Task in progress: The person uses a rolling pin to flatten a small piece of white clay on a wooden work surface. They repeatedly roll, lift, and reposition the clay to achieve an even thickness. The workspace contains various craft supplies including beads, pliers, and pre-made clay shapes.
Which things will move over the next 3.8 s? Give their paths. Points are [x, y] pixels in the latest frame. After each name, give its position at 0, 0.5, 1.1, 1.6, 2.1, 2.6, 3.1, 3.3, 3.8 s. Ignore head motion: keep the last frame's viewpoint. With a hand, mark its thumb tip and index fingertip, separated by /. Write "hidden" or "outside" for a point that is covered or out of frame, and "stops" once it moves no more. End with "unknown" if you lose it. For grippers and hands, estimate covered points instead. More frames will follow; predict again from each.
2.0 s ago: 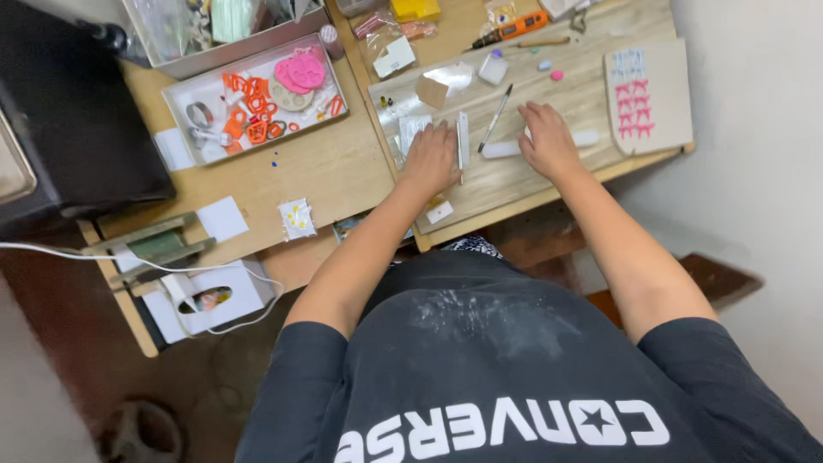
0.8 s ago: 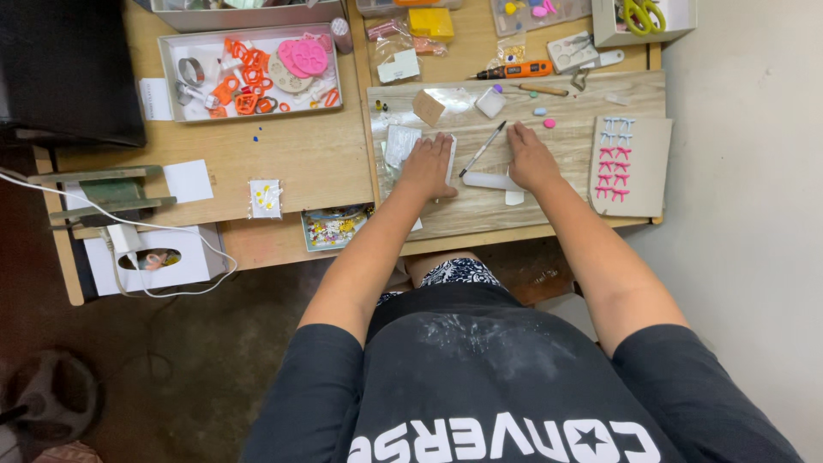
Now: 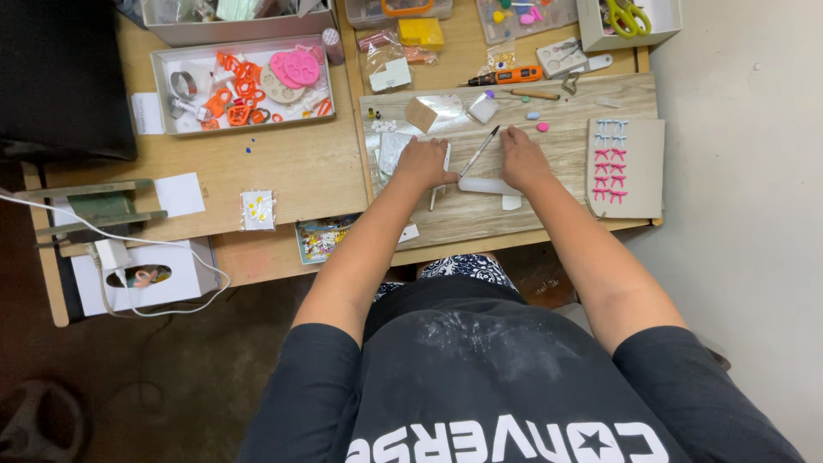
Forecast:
left hand: [458, 176]/[445, 142] [457, 161]/[441, 139] [466, 123]/[449, 109] [527, 66]/[514, 59] [546, 48]/[542, 56] [527, 62]/[525, 69] [569, 81]/[564, 87] [568, 61]/[565, 67] [567, 45]/[560, 53]
right hand: [506, 162]/[502, 131] [511, 148]/[507, 144] [489, 140]/[506, 104] [550, 87]/[557, 91] [574, 90]/[582, 100] [581, 77]/[595, 77] [612, 91]/[622, 91] [621, 74]/[626, 80] [622, 56]/[625, 60]

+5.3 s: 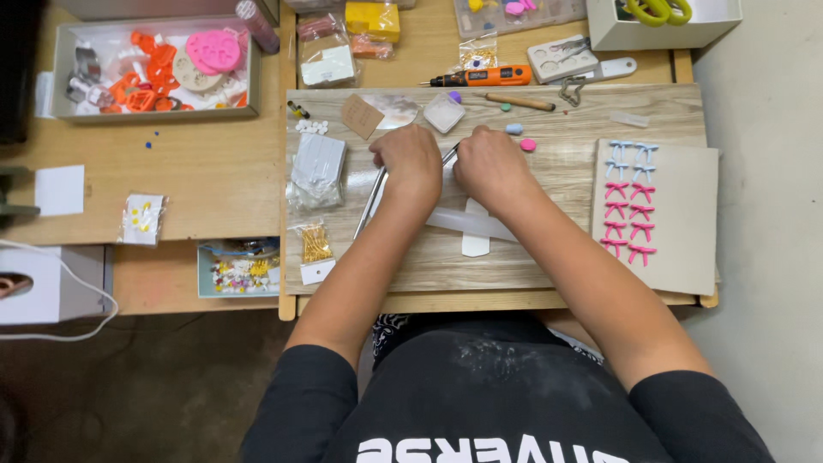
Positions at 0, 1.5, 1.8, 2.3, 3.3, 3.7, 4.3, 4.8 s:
white pen-like tool with black tip: [446, 158] [446, 158] [446, 158] [446, 158] [422, 154] [416, 150] [416, 139] [435, 130]
left hand: [413, 147]/[409, 155] [417, 151]/[416, 156] [424, 146]/[407, 155] [395, 160]/[383, 146] [425, 189]/[413, 185] [437, 189]/[432, 190] [433, 189]/[438, 184] [445, 183]/[448, 177]
right hand: [466, 158]/[475, 158] [472, 158]/[482, 155] [474, 173]/[481, 164] [487, 177]/[470, 152] [493, 208]/[489, 200] [465, 190]/[457, 184] [459, 190]/[451, 184] [468, 184]/[460, 175]

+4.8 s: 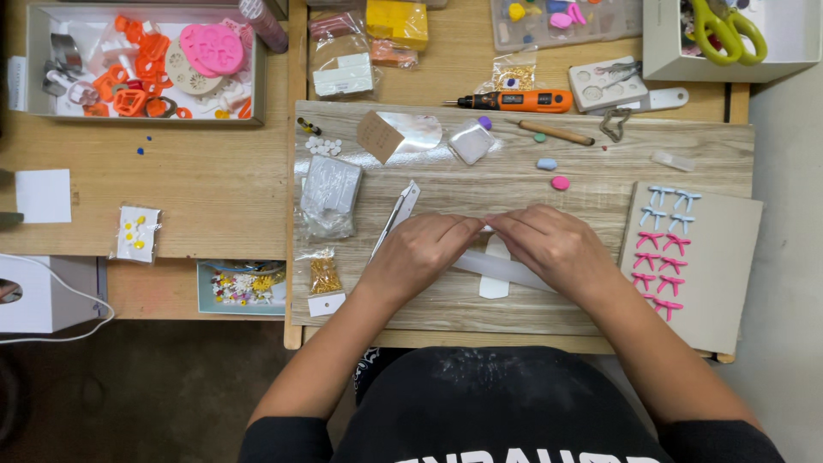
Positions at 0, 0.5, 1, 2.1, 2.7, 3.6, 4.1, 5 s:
white pen-like tool with black tip: [486, 228] [519, 218] [506, 205] hidden [366, 222] [229, 327] [225, 342] [214, 296]
gray box of clay pieces: [725, 32] [725, 32] [725, 32] [419, 213] [391, 170] [210, 258] [214, 247] [161, 234]
green-handled scissors: [720, 31] [720, 31] [720, 31] [395, 229] [373, 215] [223, 323] [221, 333] [223, 286]
left hand: [474, 232]/[477, 225] [518, 233]/[516, 207] [504, 207]/[501, 193] [390, 246]/[386, 244] [300, 227]/[315, 212] [151, 298]/[157, 277] [148, 295]/[147, 272] [221, 333]/[232, 290]
right hand: [498, 233]/[490, 222] [538, 228]/[533, 217] [528, 212]/[527, 206] [394, 240]/[422, 231] [368, 254]/[406, 225] [248, 342]/[280, 315] [251, 354]/[275, 324] [232, 315]/[257, 285]

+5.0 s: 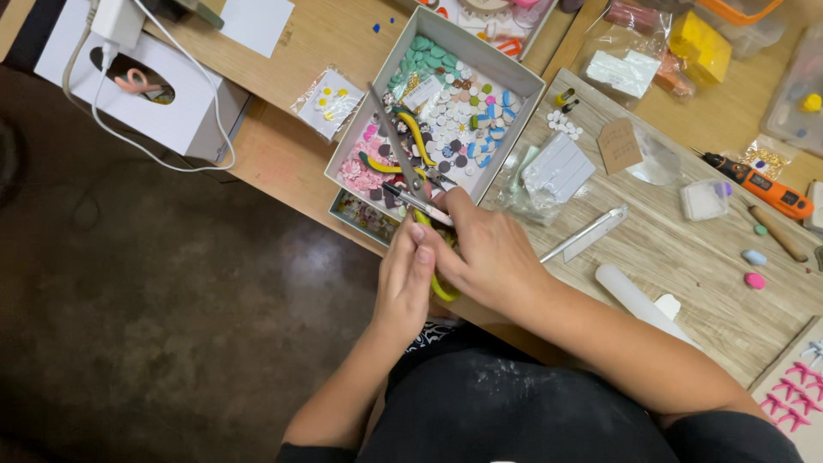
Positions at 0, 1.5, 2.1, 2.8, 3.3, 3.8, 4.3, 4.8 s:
white pen-like tool with black tip: [424, 207] [249, 164] [340, 133] [340, 160] [466, 129] [635, 108] [739, 192] [770, 177]
green-handled scissors: [418, 199] [275, 184] [338, 160] [287, 183] stops
left hand: [422, 248]/[414, 207] [277, 223]/[261, 188] [341, 174]/[331, 162] [289, 157]/[287, 135] [461, 119]/[446, 120] [638, 127]/[646, 99] [722, 193]/[732, 185] [751, 179]/[759, 169]
right hand: [422, 234]/[441, 215] [281, 170]/[287, 170] [353, 141]/[365, 129] [354, 171]/[361, 157] [479, 143]/[489, 135] [636, 114]/[651, 114] [745, 203]/[750, 198] [779, 190]/[789, 188]

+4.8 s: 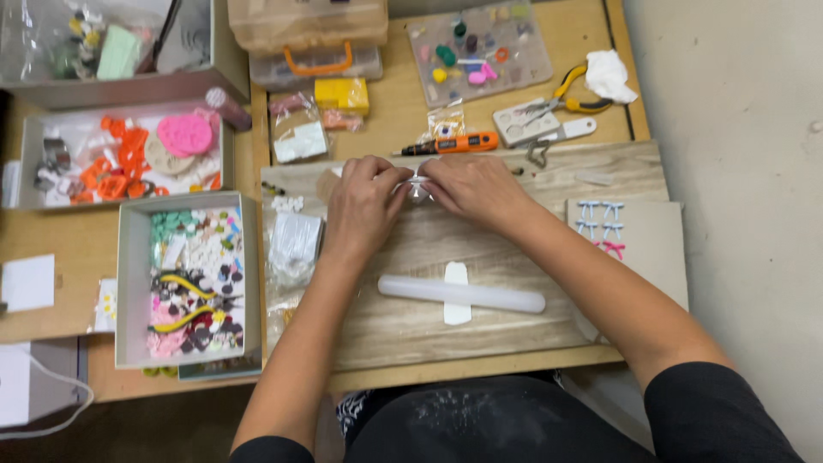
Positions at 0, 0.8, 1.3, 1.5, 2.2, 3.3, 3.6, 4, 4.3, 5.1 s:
white pen-like tool with black tip: [417, 179] [458, 165] [462, 170] [473, 164] hidden hidden hidden hidden hidden hidden
left hand: [406, 185]/[405, 177] [445, 167]/[445, 164] [459, 177]/[452, 167] [466, 173]/[458, 166] [473, 168]/[465, 158] [460, 182]/[463, 159] [461, 176]/[463, 155] [462, 174]/[462, 164] [466, 167]/[468, 150] [361, 295]/[364, 279]
right hand: [426, 185]/[437, 179] [468, 168]/[468, 162] [469, 172]/[476, 168] [480, 159]/[488, 164] [487, 160]/[488, 157] [492, 160]/[486, 159] [491, 153]/[487, 160] [496, 157]/[487, 161] [492, 159]/[489, 153] [489, 302]/[486, 289]

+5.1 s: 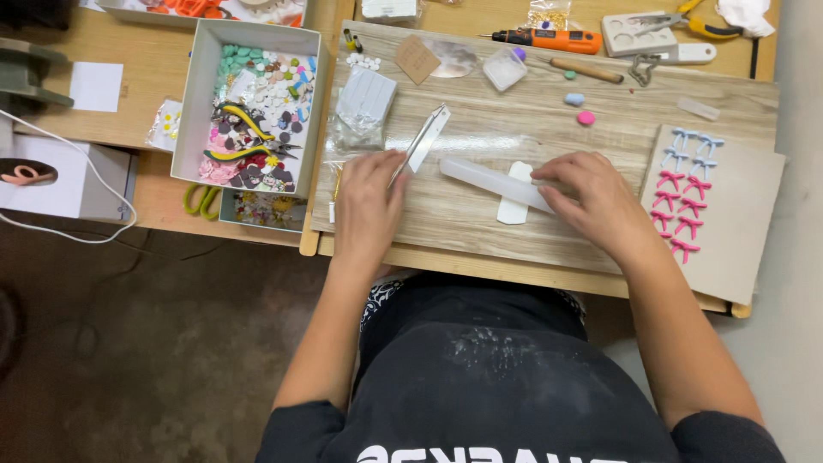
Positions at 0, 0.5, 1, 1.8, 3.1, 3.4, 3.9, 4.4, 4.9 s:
silver craft knife: [415, 143] [402, 159] [392, 116] outside stops
flat steel clay blade: [430, 139] [430, 139] [430, 139] [411, 131] outside stops
small brown kraft card: [417, 59] [417, 59] [417, 59] [417, 59] hidden outside outside outside hidden
left hand: [405, 176]/[408, 160] [394, 182]/[386, 174] [394, 152]/[388, 147] [414, 168]/[423, 150] [413, 84]/[409, 84] outside outside outside outside
right hand: [540, 191]/[537, 179] [529, 210]/[529, 197] [530, 210]/[531, 198] [530, 208]/[530, 195] [425, 67]/[418, 69] outside outside outside outside

